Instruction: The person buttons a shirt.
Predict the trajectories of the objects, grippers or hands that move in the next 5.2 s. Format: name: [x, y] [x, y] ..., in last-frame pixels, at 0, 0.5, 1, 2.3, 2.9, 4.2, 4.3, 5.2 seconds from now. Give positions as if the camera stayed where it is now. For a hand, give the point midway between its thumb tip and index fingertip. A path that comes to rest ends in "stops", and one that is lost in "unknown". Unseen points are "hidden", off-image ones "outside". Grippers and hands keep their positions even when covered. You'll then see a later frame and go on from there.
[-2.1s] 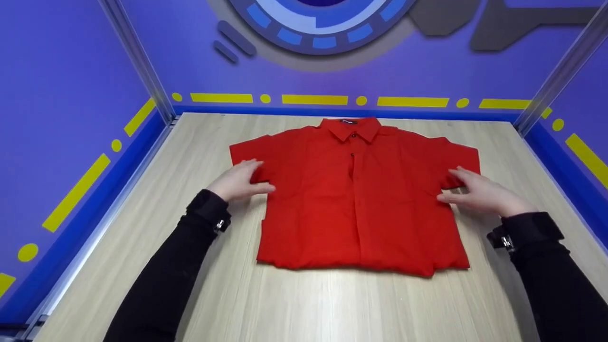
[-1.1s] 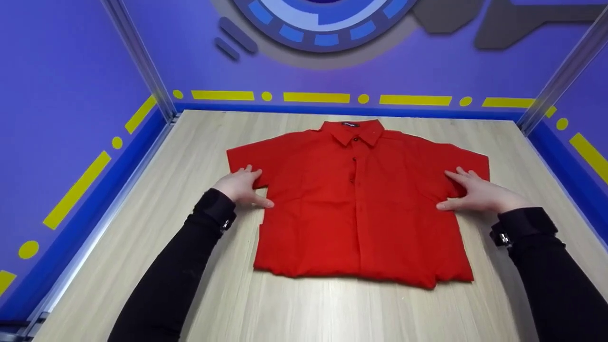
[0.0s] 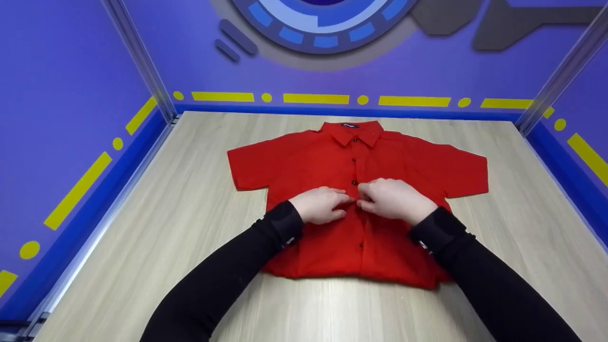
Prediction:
red short-sleeved button-up shirt: [357, 198] [358, 198] [357, 199] [357, 201] [357, 200] [352, 188] stops
left hand: [352, 210] [359, 224] [359, 254] [371, 264] [298, 182] [280, 183] [282, 189] [282, 213]
right hand: [367, 208] [361, 200] [360, 201] [354, 181] [409, 177] [420, 190] [419, 196] [418, 222]

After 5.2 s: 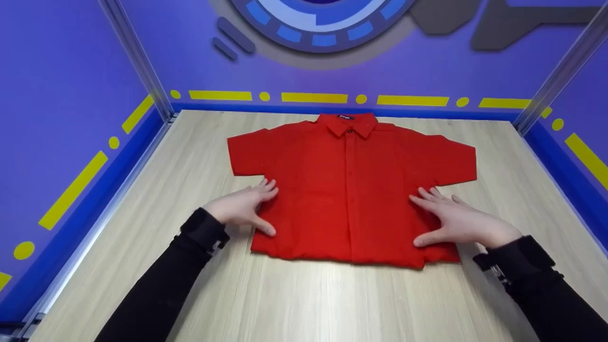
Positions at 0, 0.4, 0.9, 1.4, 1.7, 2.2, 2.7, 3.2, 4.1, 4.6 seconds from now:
red short-sleeved button-up shirt: [350, 184] [349, 186] [350, 185] [351, 186] [351, 188] [350, 190] [350, 190] [350, 190] [348, 206] [348, 207]
left hand: [280, 213] [275, 225] [277, 232] [273, 232] unknown
right hand: [416, 222] [421, 236] [435, 237] [441, 237] [443, 240] [448, 209] [420, 160] [375, 164] [350, 174] [360, 171]

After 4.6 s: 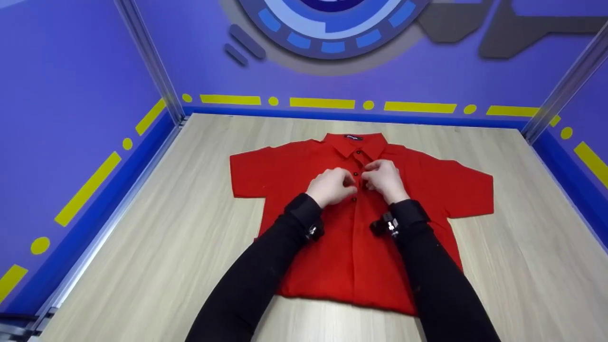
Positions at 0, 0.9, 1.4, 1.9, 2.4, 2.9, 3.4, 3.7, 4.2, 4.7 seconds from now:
left hand: [358, 191] [359, 177] [358, 177] [359, 176] stops

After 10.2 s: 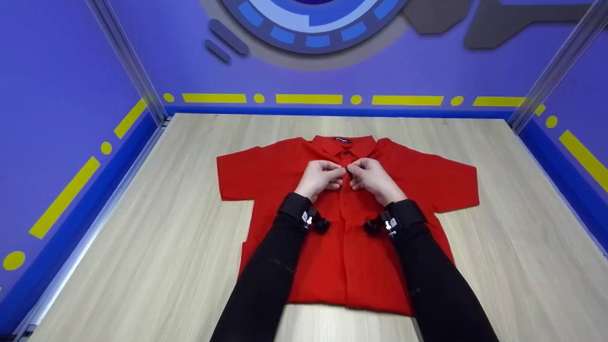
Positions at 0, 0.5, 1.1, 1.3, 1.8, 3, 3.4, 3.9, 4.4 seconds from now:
red short-sleeved button-up shirt: [345, 213] [345, 212] [345, 212] [345, 212] [345, 212] [344, 198] stops
left hand: [347, 174] [344, 172] [345, 173] [345, 172] [346, 173] [345, 180] [344, 183] stops
right hand: [351, 172] [350, 170] [350, 177] [349, 188] [346, 201] [351, 190] [353, 189] stops

